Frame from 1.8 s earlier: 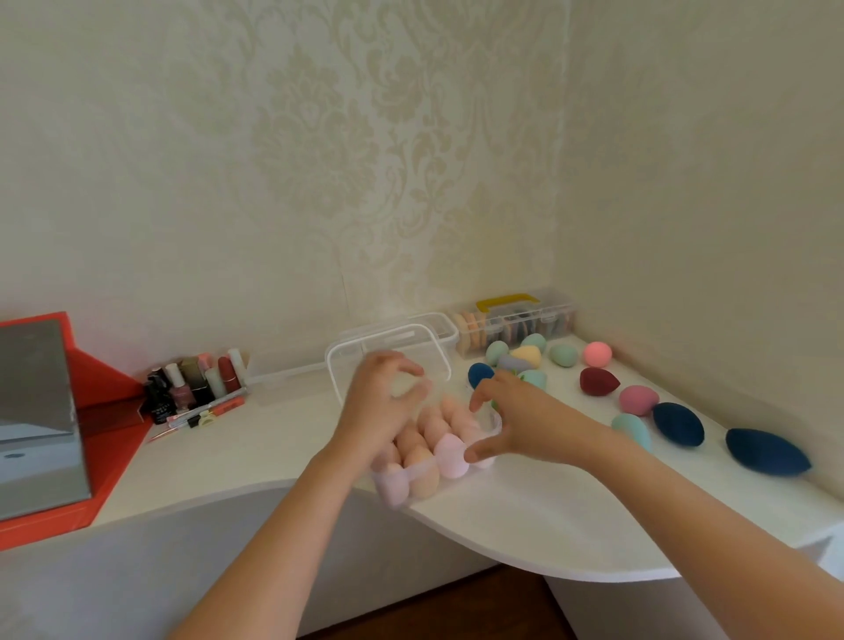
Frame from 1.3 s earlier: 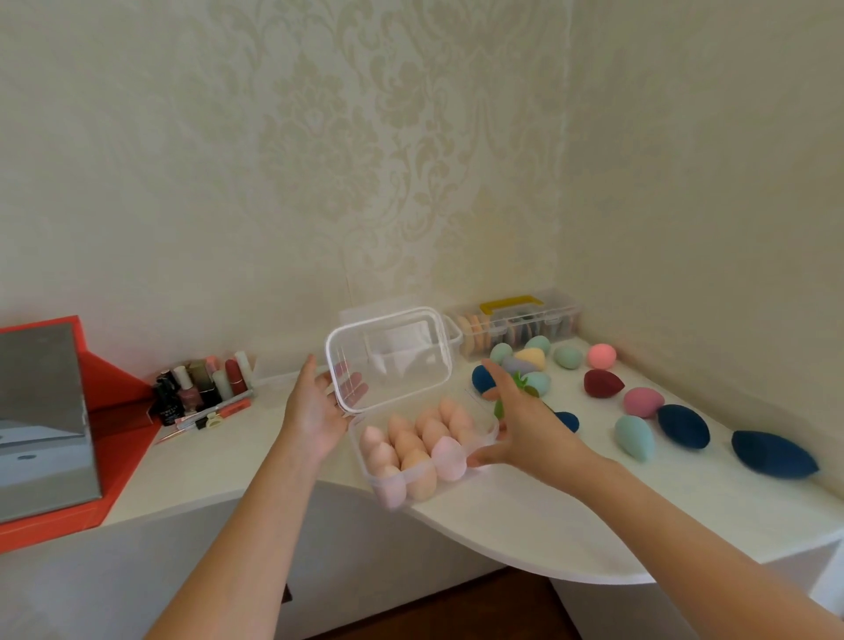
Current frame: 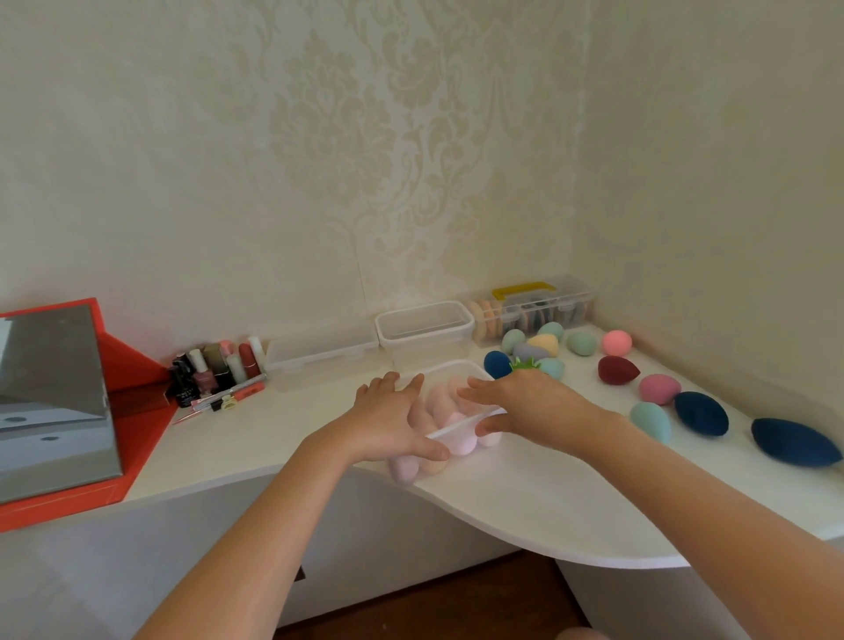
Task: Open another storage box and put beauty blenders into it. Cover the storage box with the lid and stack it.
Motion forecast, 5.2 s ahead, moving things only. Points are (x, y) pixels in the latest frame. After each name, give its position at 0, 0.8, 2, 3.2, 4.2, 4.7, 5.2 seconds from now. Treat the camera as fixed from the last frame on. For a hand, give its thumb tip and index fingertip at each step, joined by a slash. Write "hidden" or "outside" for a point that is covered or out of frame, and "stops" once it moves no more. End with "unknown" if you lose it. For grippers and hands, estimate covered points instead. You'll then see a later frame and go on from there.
clear lidded box of pink beauty blenders: (438, 425) (417, 408) (441, 386) (425, 336) stops
clear storage box with hinged lid: (425, 334) (425, 326) (394, 284) (315, 323) (352, 351) (426, 417) (433, 425)
left hand: (450, 452)/(424, 369) (382, 347)/(390, 336) (370, 305)/(360, 288) (294, 357)/(275, 341) (322, 379)/(301, 357) (406, 457)/(384, 435) (427, 484)/(422, 415)
right hand: (476, 426)/(452, 385) (439, 429)/(435, 394) (439, 425)/(442, 394) (426, 349)/(412, 316) (445, 330)/(422, 294) (445, 443)/(436, 397) (461, 443)/(464, 441)

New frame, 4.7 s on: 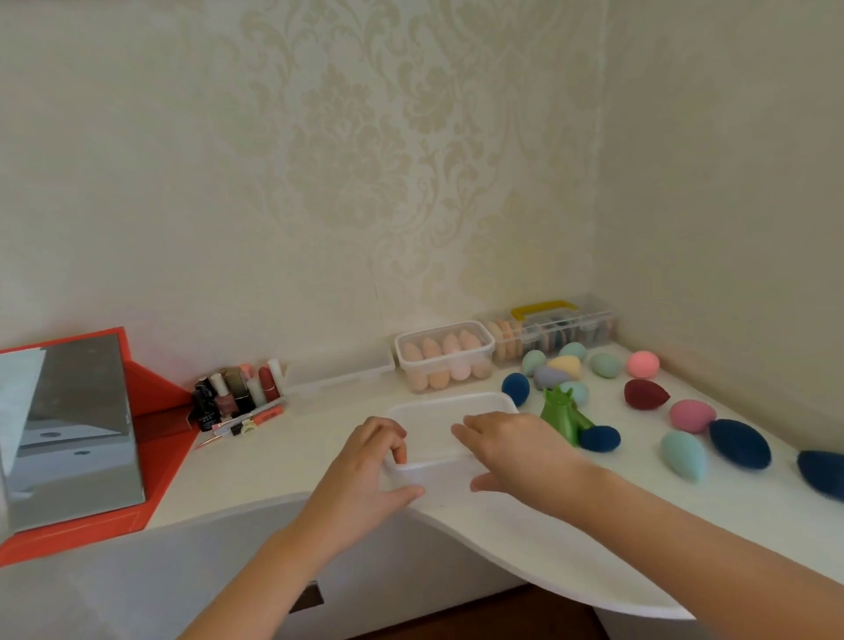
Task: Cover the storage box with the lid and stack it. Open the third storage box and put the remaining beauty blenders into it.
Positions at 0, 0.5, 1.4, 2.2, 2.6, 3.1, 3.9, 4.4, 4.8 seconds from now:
clear storage box with hinged lid: (446, 449) (452, 455) (463, 454) (459, 464) (465, 455) (445, 441) (450, 427) (456, 435) (455, 442)
light blue beauty blender: (575, 393) (575, 393) (575, 393) (575, 393) (575, 393) (575, 393) (573, 390) (475, 350) (415, 430)
left hand: (425, 490)/(403, 468) (448, 518)/(441, 445) (462, 515)/(453, 452) (465, 523)/(448, 454) (459, 523)/(417, 437) (448, 499)/(411, 432) (397, 414)/(402, 417) (411, 418)/(410, 414) (411, 432)/(416, 424)
right hand: (466, 475)/(456, 426) (483, 476)/(485, 473) (511, 535)/(509, 464) (494, 452)/(472, 432) (474, 314)/(466, 300) (428, 367)/(430, 355) (581, 405)/(567, 395) (463, 354)/(466, 345) (421, 443)/(410, 422)

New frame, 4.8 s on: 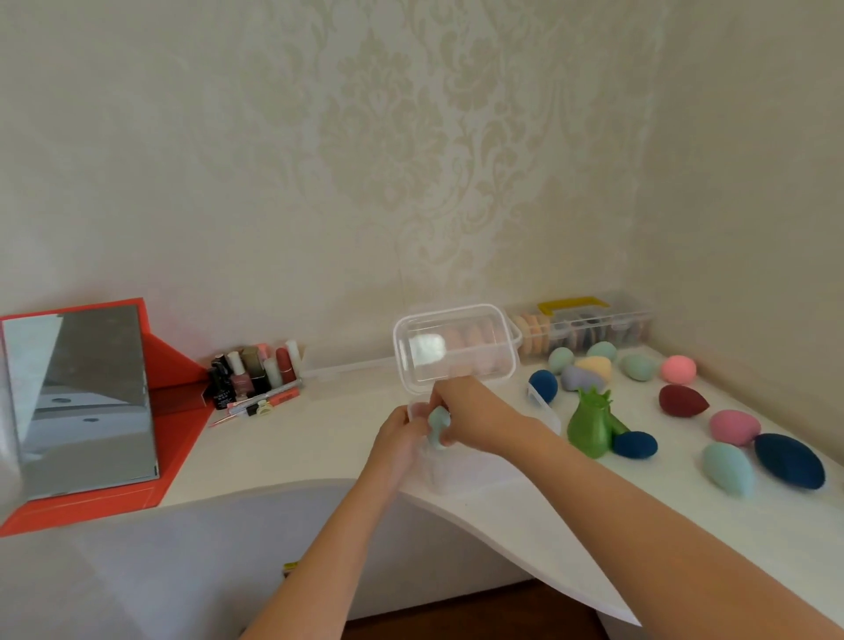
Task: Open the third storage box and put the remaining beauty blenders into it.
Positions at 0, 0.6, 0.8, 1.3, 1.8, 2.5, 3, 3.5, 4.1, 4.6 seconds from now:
light blue beauty blender: (439, 424) (427, 440) (431, 431) (440, 424) (439, 423) (433, 426) (434, 412) (440, 416) stops
mint green beauty blender: (638, 367) (638, 367) (638, 367) hidden hidden (458, 425) (438, 438) (442, 448) stops
mint green beauty blender: (561, 359) (561, 359) (561, 359) (561, 359) (561, 359) (561, 359) (561, 359) (558, 360) (555, 361) (564, 334)
left hand: (437, 425)/(439, 416) (438, 438)/(439, 423) (429, 428)/(439, 414) (436, 418)/(450, 403) (435, 419)/(449, 402) (436, 427)/(447, 406) (450, 429)/(460, 413) (450, 428)/(457, 403) stops
right hand: (445, 437)/(434, 414) (430, 432)/(412, 414) (462, 371)/(454, 363) (619, 358)/(614, 357) (639, 355)/(633, 348) (463, 437)/(449, 416) (449, 446)/(442, 410) (490, 326)/(485, 328) (570, 361)/(552, 355) (560, 353)/(551, 332)

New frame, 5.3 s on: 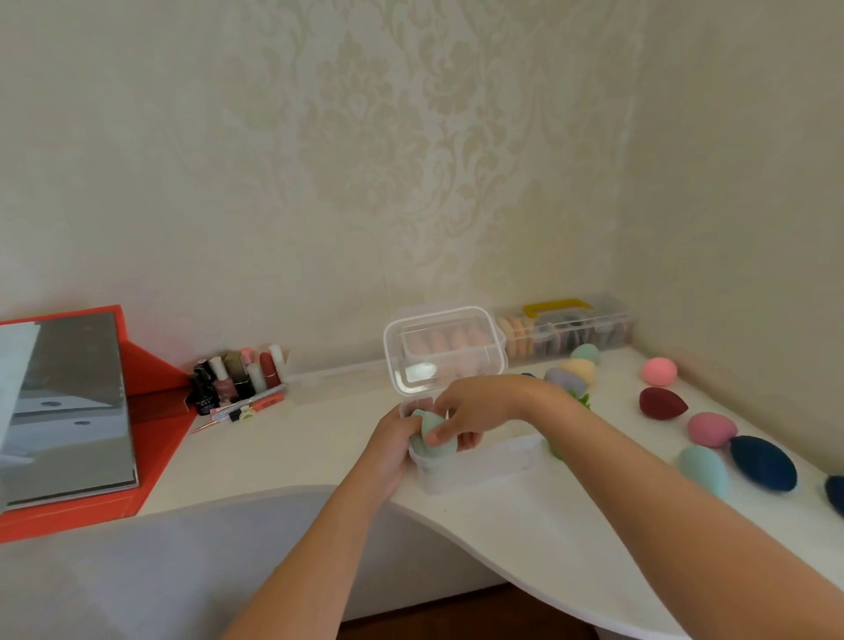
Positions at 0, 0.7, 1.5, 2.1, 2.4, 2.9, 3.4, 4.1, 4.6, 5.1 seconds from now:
clear storage box with hinged lid: (475, 443) (472, 444) (475, 442) (485, 451) (487, 453) (482, 460) (475, 448) (475, 449) (480, 433) (482, 431)
light blue beauty blender: (417, 420) (418, 419) (425, 424) (431, 438) (433, 437) (433, 438) (420, 430) (424, 431) (430, 425) (432, 425)
mint green beauty blender: (434, 433) (423, 445) (432, 451) (442, 465) (444, 467) (444, 469) (439, 459) (439, 458) (444, 446) (445, 445)
pale turquoise beauty blender: (703, 470) (703, 470) (703, 470) (674, 467) (660, 466) (475, 443) (450, 428) (444, 432) (457, 417) (460, 416)
left hand: (427, 429)/(434, 412) (422, 436)/(438, 412) (438, 439)/(444, 412) (444, 452)/(450, 427) (446, 456)/(451, 427) (446, 456)/(452, 434) (450, 431)/(406, 422) (438, 440)/(460, 422) (445, 436)/(463, 420) (444, 436)/(464, 419)
right hand: (426, 440)/(435, 438) (429, 459)/(440, 442) (486, 408)/(486, 408) (678, 472)/(671, 439) (659, 469)/(643, 447) (461, 444)/(476, 422) (444, 431)/(459, 409) (449, 443)/(450, 431) (572, 307)/(567, 316) (599, 359)/(594, 349)

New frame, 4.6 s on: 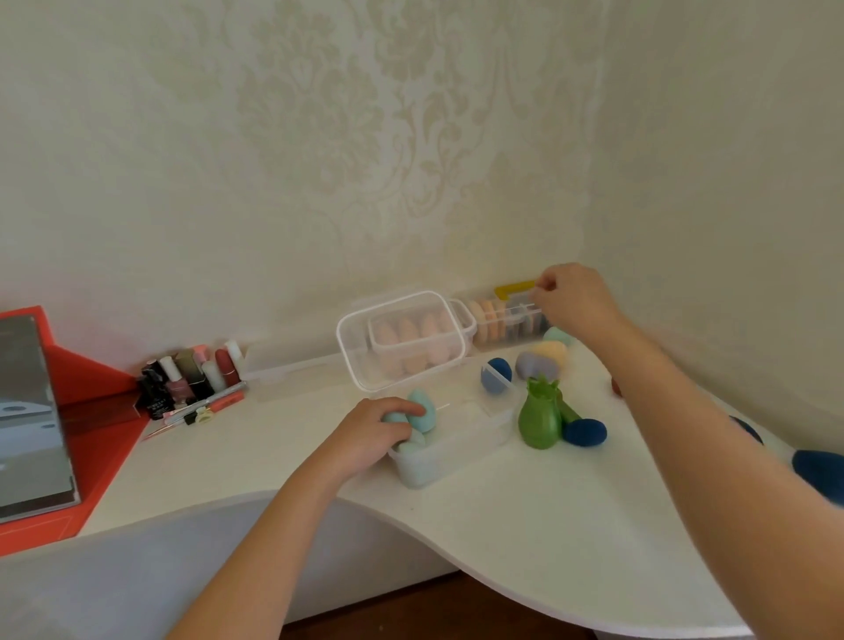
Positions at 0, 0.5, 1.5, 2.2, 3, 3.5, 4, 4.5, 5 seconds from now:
pale turquoise beauty blender: (422, 410) (424, 410) (421, 429) (421, 419) (421, 408) stops
mint green beauty blender: (557, 335) (560, 335) (427, 405) (420, 423) (430, 429) (432, 429) (432, 430) (427, 435) hidden
lavender beauty blender: (537, 366) (537, 366) (537, 366) (537, 366) (537, 366) (535, 364) (554, 289) (443, 410) (440, 439)
left hand: (412, 430)/(430, 412) (410, 430)/(431, 411) (405, 433)/(426, 417) (424, 436)/(431, 412) (426, 422)/(427, 412) stops
right hand: (541, 288)/(536, 298) (571, 339)/(567, 329) (432, 422)/(430, 391) (425, 439)/(425, 403) (494, 299)/(492, 303) (535, 370)/(534, 348) (547, 294)/(555, 277) (443, 413)/(429, 402) (432, 435)/(436, 421)

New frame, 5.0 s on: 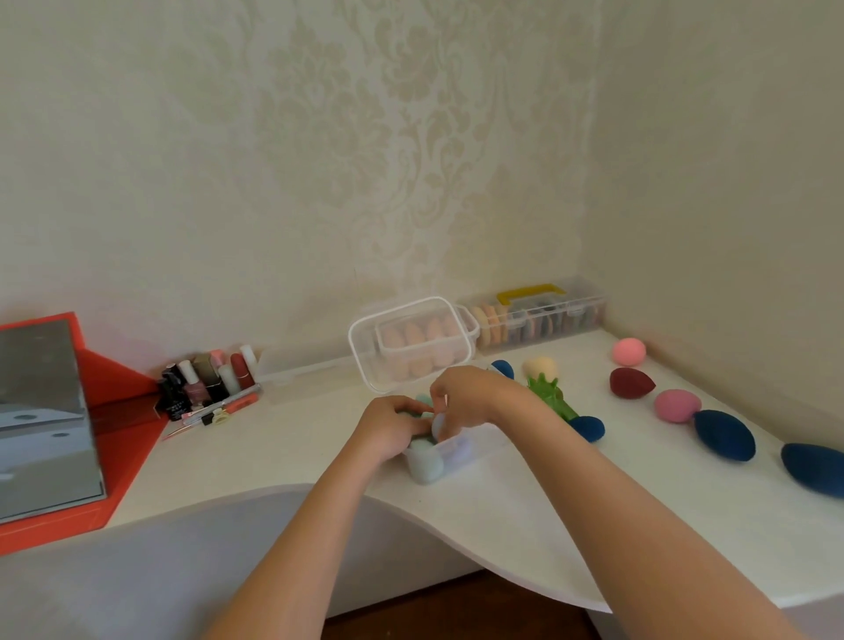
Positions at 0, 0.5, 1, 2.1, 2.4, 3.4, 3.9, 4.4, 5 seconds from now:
clear storage box with hinged lid: (459, 430) (459, 431) (458, 426) (457, 460) (455, 464) (454, 463) (461, 457) stops
mint green beauty blender: (419, 446) (418, 446) (416, 447) (407, 490) (406, 488) hidden hidden hidden hidden
pale turquoise beauty blender: (423, 402) (426, 402) (427, 405) (425, 438) (422, 435) hidden hidden hidden hidden
lavender beauty blender: (446, 435) (450, 446) (449, 447) (443, 490) (440, 487) (439, 475) (446, 480) stops
dark blue beauty blender: (724, 435) (724, 435) hidden (509, 393) (455, 428) (451, 432) (457, 433) stops
large dark blue beauty blender: (815, 468) (815, 468) (815, 468) (815, 468) (815, 468) (815, 468) (815, 468) (706, 431) (557, 379)
left hand: (435, 423)/(432, 414) (447, 415)/(432, 414) (448, 423)/(432, 416) (442, 458)/(429, 451) (443, 456)/(429, 448) (444, 450)/(459, 429) (447, 451)/(464, 441) (446, 454)/(466, 446) (449, 446)/(466, 440)
right hand: (438, 431)/(441, 419) (446, 419)/(442, 412) (582, 343)/(576, 345) (486, 430)/(494, 388) (461, 435)/(456, 404) (469, 406)/(454, 391) (710, 415)/(721, 399) (797, 444)/(795, 438) (549, 364)/(544, 355)

